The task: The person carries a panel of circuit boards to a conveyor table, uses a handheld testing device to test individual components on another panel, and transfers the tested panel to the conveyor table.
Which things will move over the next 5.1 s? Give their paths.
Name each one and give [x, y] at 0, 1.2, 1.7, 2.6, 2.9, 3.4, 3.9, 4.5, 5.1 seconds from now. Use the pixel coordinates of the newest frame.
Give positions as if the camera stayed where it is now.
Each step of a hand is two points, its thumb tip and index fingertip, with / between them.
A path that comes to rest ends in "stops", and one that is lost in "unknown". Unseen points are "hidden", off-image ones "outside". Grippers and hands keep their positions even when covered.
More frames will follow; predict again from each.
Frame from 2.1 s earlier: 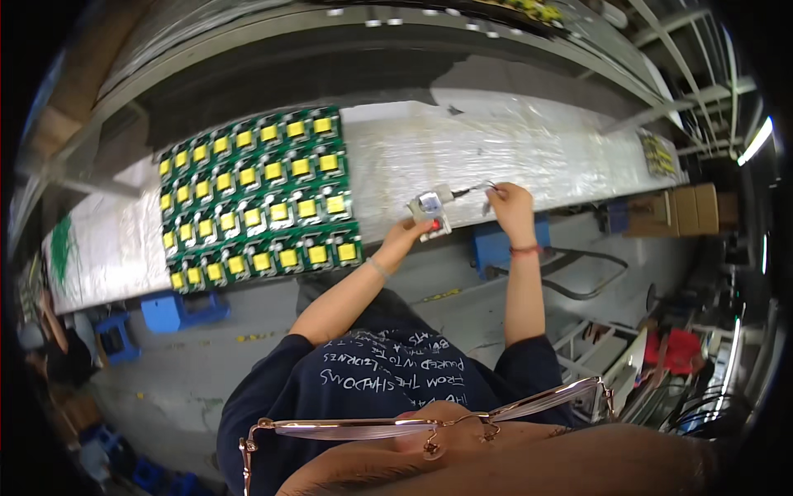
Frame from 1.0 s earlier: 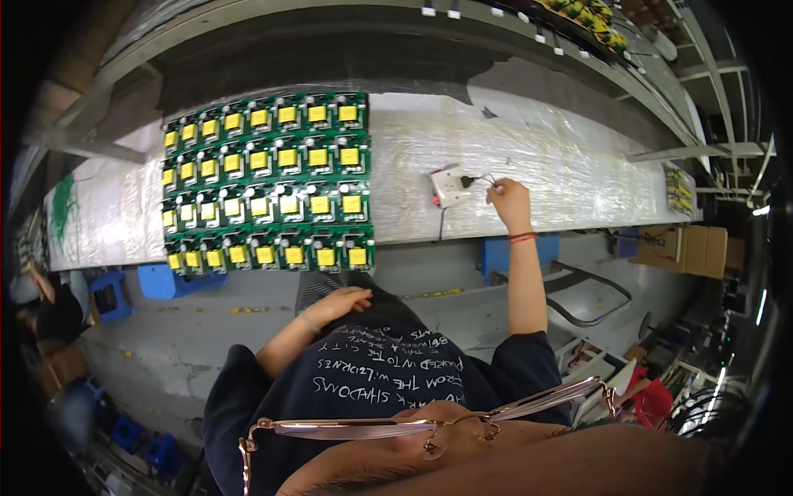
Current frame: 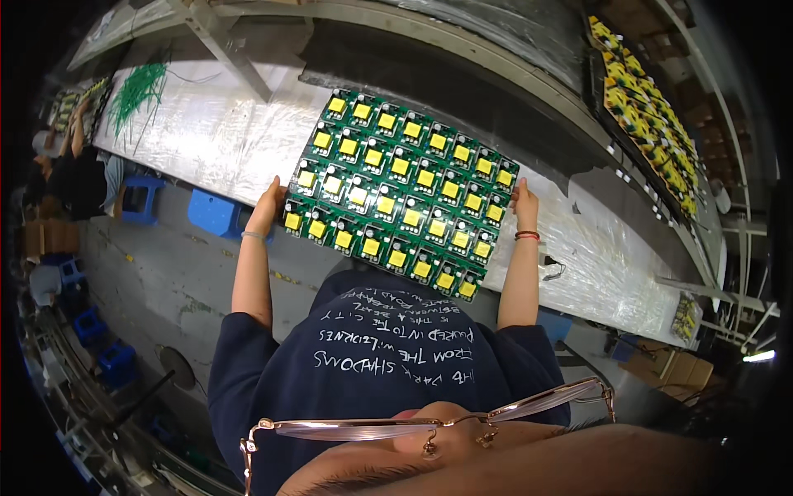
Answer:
green circuit board panel with yellow components: [399, 192] [463, 148] [398, 141] [279, 120] [225, 131] [179, 170] [292, 167] [237, 139] [215, 108]
left hand: [279, 180]/[296, 196] [360, 137]/[367, 143] [295, 135]/[303, 144] [218, 127]/[224, 135] [185, 137]/[189, 145] [143, 171]/[148, 178] [201, 168]/[209, 179] [166, 142]/[172, 154] [155, 122]/[158, 134]
right hand: [522, 179]/[511, 189] [543, 147]/[534, 139] [501, 135]/[493, 127] [375, 104]/[372, 100] [303, 112]/[303, 108] [247, 141]/[251, 136] [442, 160]/[436, 150] [381, 113]/[377, 110] [340, 77]/[341, 74]

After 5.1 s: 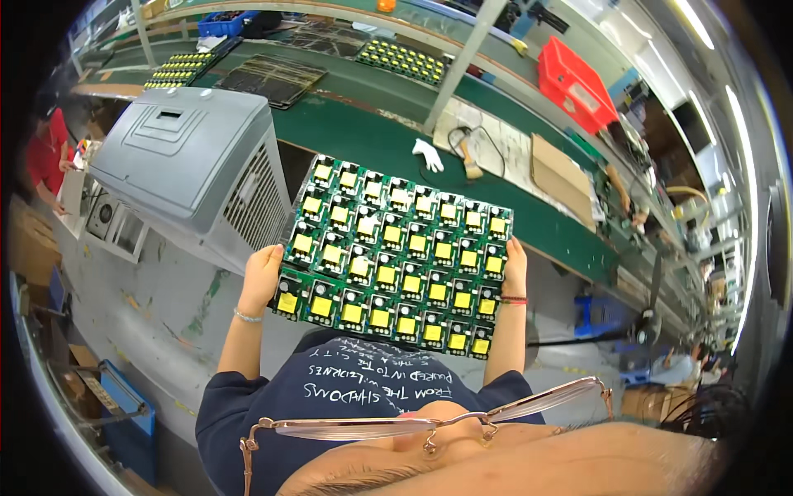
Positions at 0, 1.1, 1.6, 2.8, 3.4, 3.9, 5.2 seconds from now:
green circuit board panel with yellow components: [394, 255] [373, 160] [385, 164] [415, 169] [428, 183] [620, 414] hidden
left hand: [279, 246]/[283, 263] [269, 177]/[272, 191] [314, 159]/[313, 170] [357, 142]/[355, 151] [399, 229]/[397, 227] [402, 413]/[395, 414] outside
right hand: [508, 239]/[501, 231] [475, 171]/[470, 169] [468, 172]/[466, 170] [478, 179]/[473, 182] [473, 204]/[473, 208] [588, 434]/[590, 448] unknown

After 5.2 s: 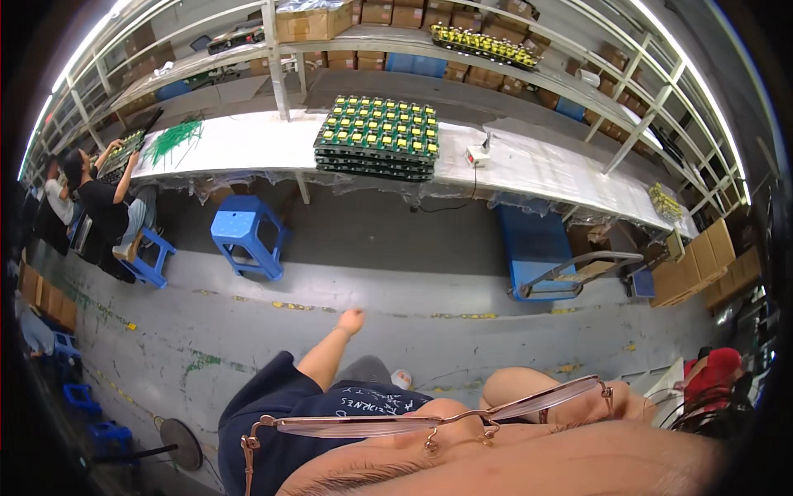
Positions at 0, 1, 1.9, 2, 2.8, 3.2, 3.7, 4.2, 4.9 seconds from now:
white handheld tester with red button and probe leads: [477, 155] [481, 125] [483, 116] [483, 106] [433, 68] [407, 85] [348, 77] [331, 62] [368, 84]
left hand: [363, 313]/[361, 313] [356, 103]/[349, 105] [407, 77]/[400, 79] [422, 79]/[417, 82] [432, 75]/[438, 85] [405, 93]/[409, 99] [346, 75]/[353, 85] [321, 64]/[332, 75] [366, 99]/[374, 108]
right hand: [606, 494]/outside [477, 137]/[492, 137] [481, 121]/[488, 127] [482, 113]/[487, 117] [446, 78]/[429, 69] [426, 85]/[398, 75] [397, 67]/[400, 70] [366, 43]/[359, 52] [414, 86]/[421, 86]

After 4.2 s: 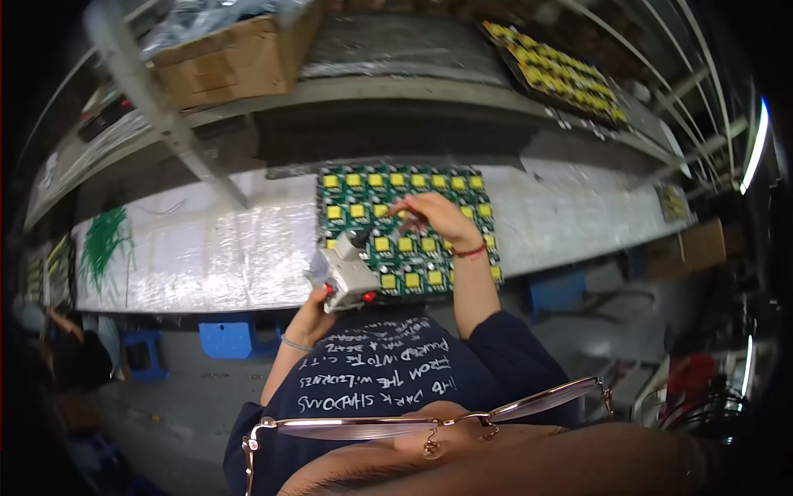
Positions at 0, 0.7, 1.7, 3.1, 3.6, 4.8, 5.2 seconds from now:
white handheld tester with red button and probe leads: [343, 275] [451, 354] [398, 454] [295, 211] [296, 199] stops
left hand: [324, 288]/[343, 273] [447, 366]/[452, 354] [402, 461]/[393, 442] [295, 211]/[302, 214] [297, 198]/[300, 202] stops
right hand: [407, 193]/[391, 214] [527, 345]/[535, 336] [464, 441]/[466, 434] [336, 152]/[341, 150] [334, 155]/[336, 152] [332, 163]/[335, 159] [335, 153]/[336, 150]

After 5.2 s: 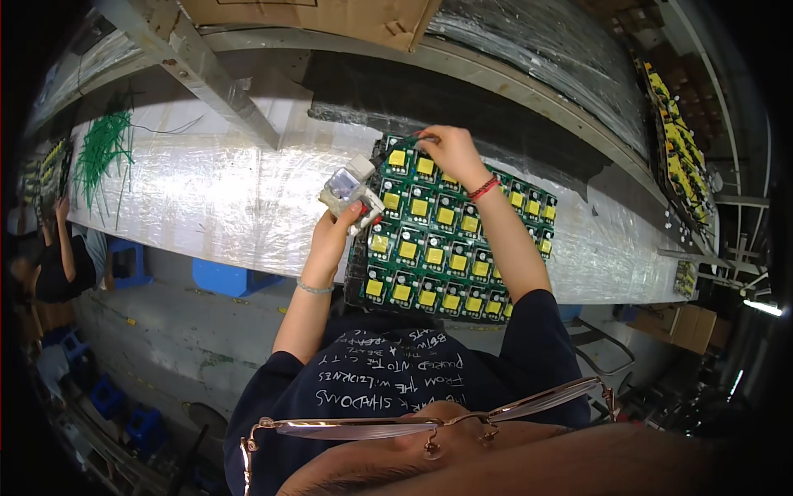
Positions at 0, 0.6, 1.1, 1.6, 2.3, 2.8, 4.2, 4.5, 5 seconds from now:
white handheld tester with red button and probe leads: [352, 196] [382, 201] [419, 217] [425, 225] [424, 233] [433, 301] [481, 258] [483, 260] [508, 261]
left hand: [359, 203]/[357, 202] [388, 208]/[382, 207] [437, 236]/[413, 225] [448, 241]/[427, 230] [452, 249]/[431, 238] [452, 322]/[428, 300] [505, 269]/[491, 264] [507, 273]/[488, 266] [530, 274]/[514, 267]
right hand: [424, 144]/[425, 138] [447, 159]/[448, 152] [478, 168]/[478, 162] [485, 179]/[485, 171] [483, 185]/[482, 176] [508, 223]/[502, 214] [515, 190]/[512, 184] [517, 193]/[514, 187] [542, 202]/[539, 197]

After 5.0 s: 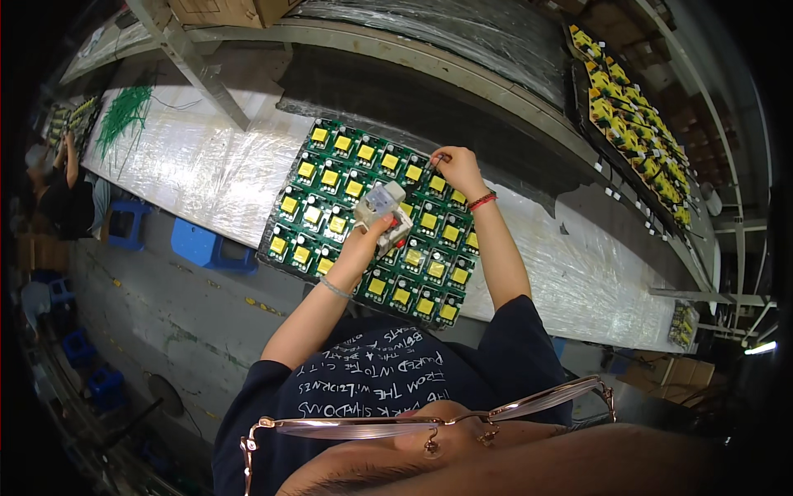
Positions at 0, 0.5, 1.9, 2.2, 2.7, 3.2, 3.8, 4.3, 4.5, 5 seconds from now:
white handheld tester with red button and probe leads: [383, 213] [382, 215] [412, 225] [411, 225] [409, 224] [407, 226] [423, 229] stops
left hand: [388, 216]/[387, 219] [388, 217]/[386, 218] [419, 227]/[422, 246] [415, 227]/[419, 245] [415, 226]/[417, 245] [413, 228]/[415, 246] [432, 233]/[430, 244] [434, 233]/[431, 245] [433, 234]/[429, 245] [434, 227]/[429, 244]
right hand: [437, 161]/[435, 158] [436, 165]/[435, 160] [466, 171]/[463, 167] [462, 178]/[460, 174] [461, 178]/[460, 174] [463, 177]/[462, 172] [481, 190]/[480, 185] [482, 192]/[480, 188] [484, 190]/[482, 186] [483, 186]/[480, 182]

